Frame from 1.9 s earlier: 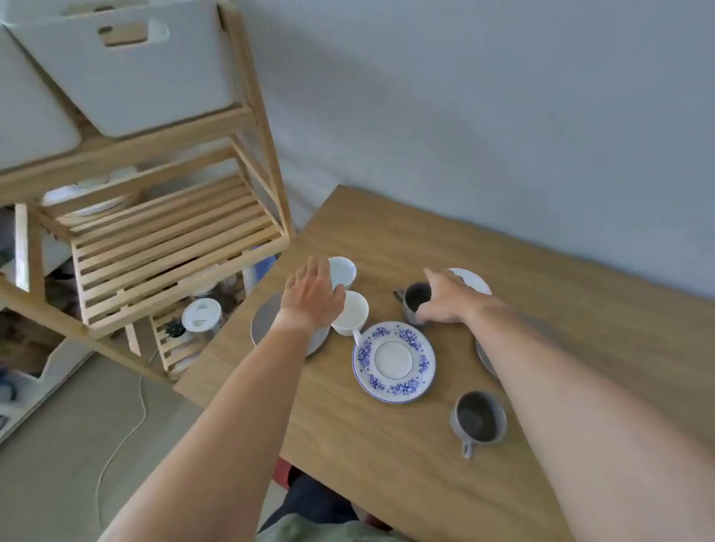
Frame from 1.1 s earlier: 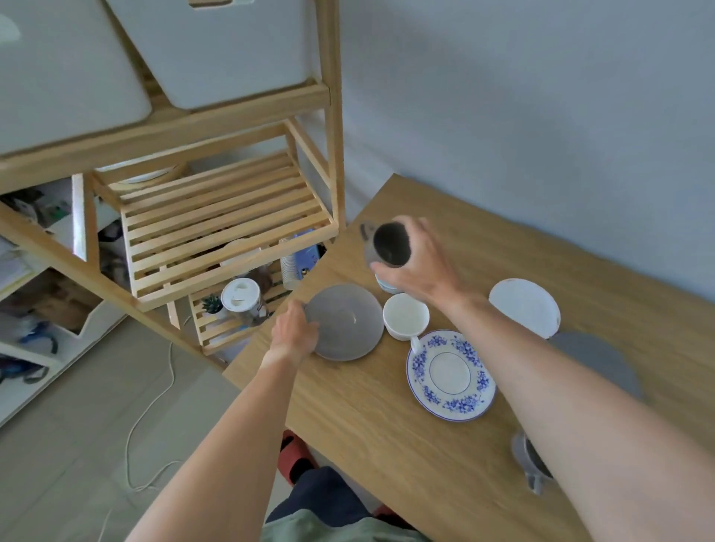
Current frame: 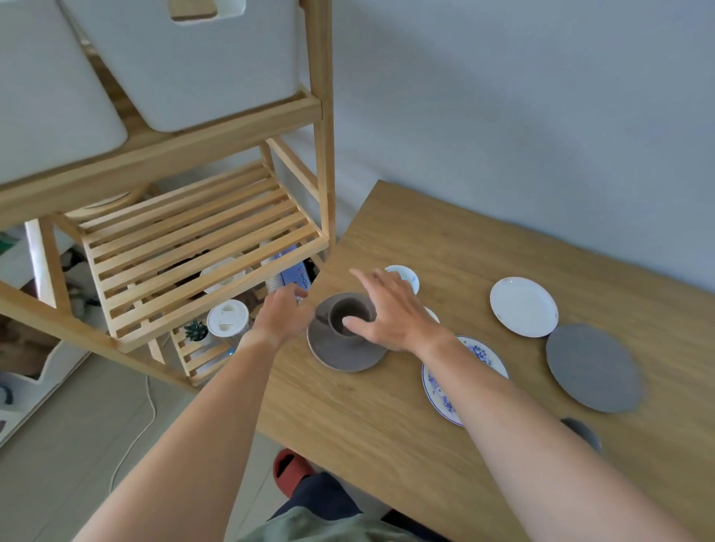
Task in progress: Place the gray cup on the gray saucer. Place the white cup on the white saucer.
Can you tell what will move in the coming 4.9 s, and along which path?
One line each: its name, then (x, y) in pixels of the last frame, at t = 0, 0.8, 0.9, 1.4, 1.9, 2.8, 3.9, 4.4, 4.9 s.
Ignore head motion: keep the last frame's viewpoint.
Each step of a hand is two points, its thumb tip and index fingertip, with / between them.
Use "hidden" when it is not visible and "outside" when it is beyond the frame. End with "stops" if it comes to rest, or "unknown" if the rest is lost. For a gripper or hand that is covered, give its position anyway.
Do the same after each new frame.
white cup: (431, 316) (431, 316) (431, 316) (431, 316) (431, 316) (429, 340) (456, 266) (451, 269) (446, 271)
white saucer: (524, 306) (524, 306) (524, 306) (524, 306) (524, 306) (522, 306) (440, 284) (428, 281) (428, 281)
pale blue patterned cup: (403, 278) (403, 278) (403, 278) (409, 281) (480, 315) (493, 355) stops
left hand: (311, 308)/(307, 295) (434, 305)/(397, 265) (433, 307)/(396, 265) (429, 299)/(400, 268) (485, 339)/(483, 295) (447, 332)/(431, 286) (456, 290)/(441, 246) (495, 285)/(479, 245) (586, 484)/(598, 404)
right hand: (346, 318)/(354, 272) (503, 373)/(506, 370) (502, 368)/(507, 369) (509, 359)/(513, 363) (512, 349)/(511, 348) (539, 331)/(548, 309) (474, 304)/(479, 297) (535, 294)/(533, 284) (623, 389)/(624, 371)

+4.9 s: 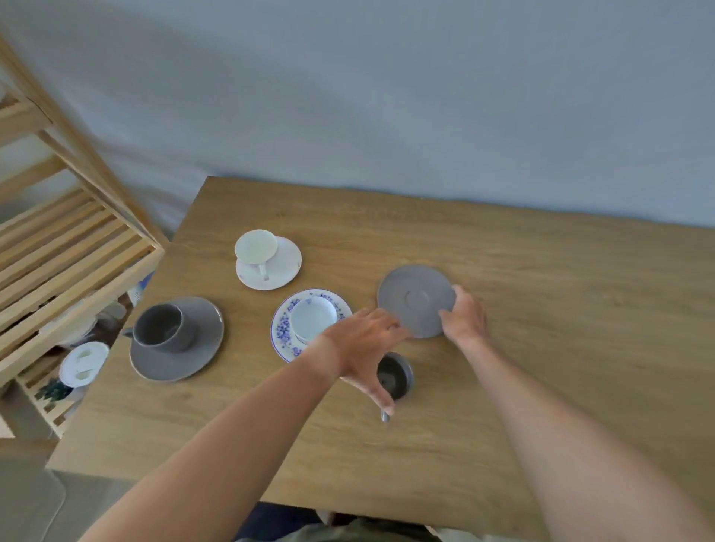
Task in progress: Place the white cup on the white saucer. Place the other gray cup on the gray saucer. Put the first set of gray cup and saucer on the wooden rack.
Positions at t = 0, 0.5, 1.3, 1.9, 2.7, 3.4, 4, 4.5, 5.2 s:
wide gray cup: (392, 377) (394, 340) (416, 283) (422, 281) (153, 151) outside outside stops
gray saucer: (417, 301) (419, 301) (419, 303) (421, 299) (182, 179) outside outside stops
left hand: (393, 408)/(408, 333) (393, 372)/(405, 322) (425, 306)/(419, 262) (401, 287)/(398, 295) (124, 168)/(120, 173) outside outside outside (131, 366)/(129, 368)
right hand: (444, 312)/(446, 296) (451, 322)/(449, 306) (435, 323)/(436, 319) (442, 325)/(441, 317) (204, 204)/(213, 197) outside/(6, 300) outside (19, 267)/(16, 269) (177, 318)/(178, 317)

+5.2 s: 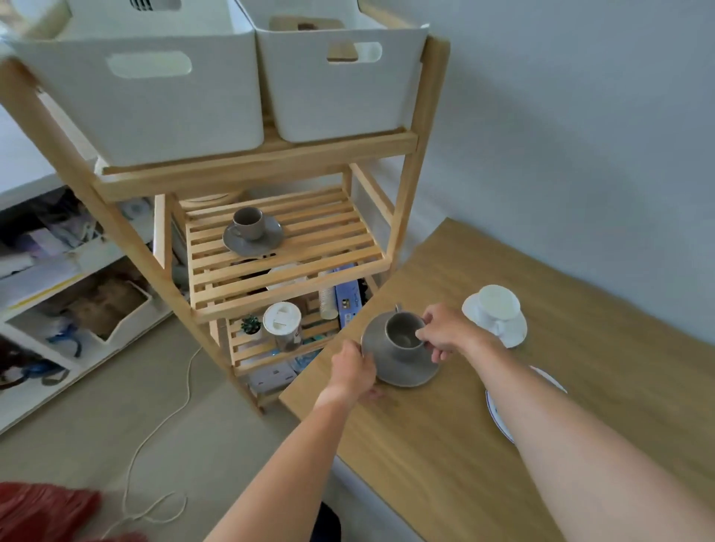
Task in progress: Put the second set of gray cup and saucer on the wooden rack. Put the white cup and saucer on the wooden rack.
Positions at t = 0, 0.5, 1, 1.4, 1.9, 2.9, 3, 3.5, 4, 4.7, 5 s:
small gray cup: (404, 334) (401, 319) (334, 229) (317, 214) (317, 215) (318, 209) stops
gray saucer: (400, 352) (399, 341) (332, 245) (315, 225) (313, 223) (320, 222) stops
white cup: (497, 306) (497, 306) (497, 306) (497, 306) (497, 306) (497, 306) (497, 306) (506, 301) (478, 299) (283, 260) (257, 260)
white saucer: (495, 321) (495, 321) (495, 321) (495, 321) (495, 321) (495, 321) (495, 321) (486, 320) (463, 310) (278, 275) (259, 279)
left hand: (369, 352)/(363, 353) (372, 339)/(371, 342) (317, 254)/(320, 257) (303, 232)/(307, 237) (307, 229)/(307, 236) (398, 269)/(392, 267) (419, 288)/(412, 282) (479, 315)/(466, 312) (449, 316)/(447, 310) (263, 284)/(260, 282) (245, 284)/(241, 284)
right hand: (423, 333)/(422, 332) (424, 315)/(421, 319) (351, 230)/(350, 232) (333, 211)/(333, 216) (327, 207)/(327, 216) (416, 250)/(425, 243) (443, 264)/(456, 250) (498, 310)/(514, 293) (466, 317)/(487, 290) (277, 278)/(290, 245) (253, 279)/(262, 246)

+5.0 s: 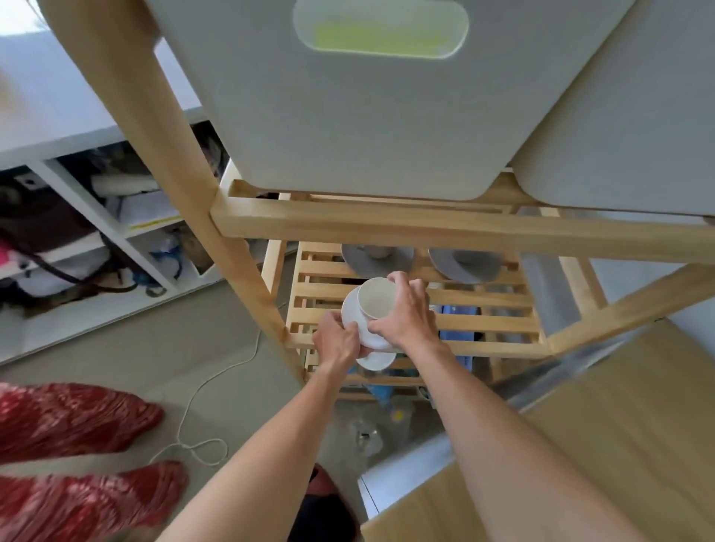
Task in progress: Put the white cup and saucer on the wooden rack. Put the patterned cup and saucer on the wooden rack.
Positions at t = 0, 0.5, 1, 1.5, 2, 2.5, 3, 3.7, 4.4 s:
pale blue patterned cup: outside outside outside outside outside outside (523, 363) (477, 315) (471, 311)
blue floral patterned saucer: outside outside outside outside outside outside (491, 356) (455, 319) (458, 315)
left hand: (353, 324)/(348, 320) (348, 308)/(341, 313) (419, 379)/(414, 370) outside outside outside (473, 361)/(461, 355) (442, 325)/(424, 321) (444, 325)/(431, 321)
right hand: (366, 325)/(389, 282) (365, 327)/(394, 273) (449, 370)/(479, 315) outside outside outside (514, 389)/(534, 337) (470, 335)/(487, 296) (458, 334)/(493, 285)

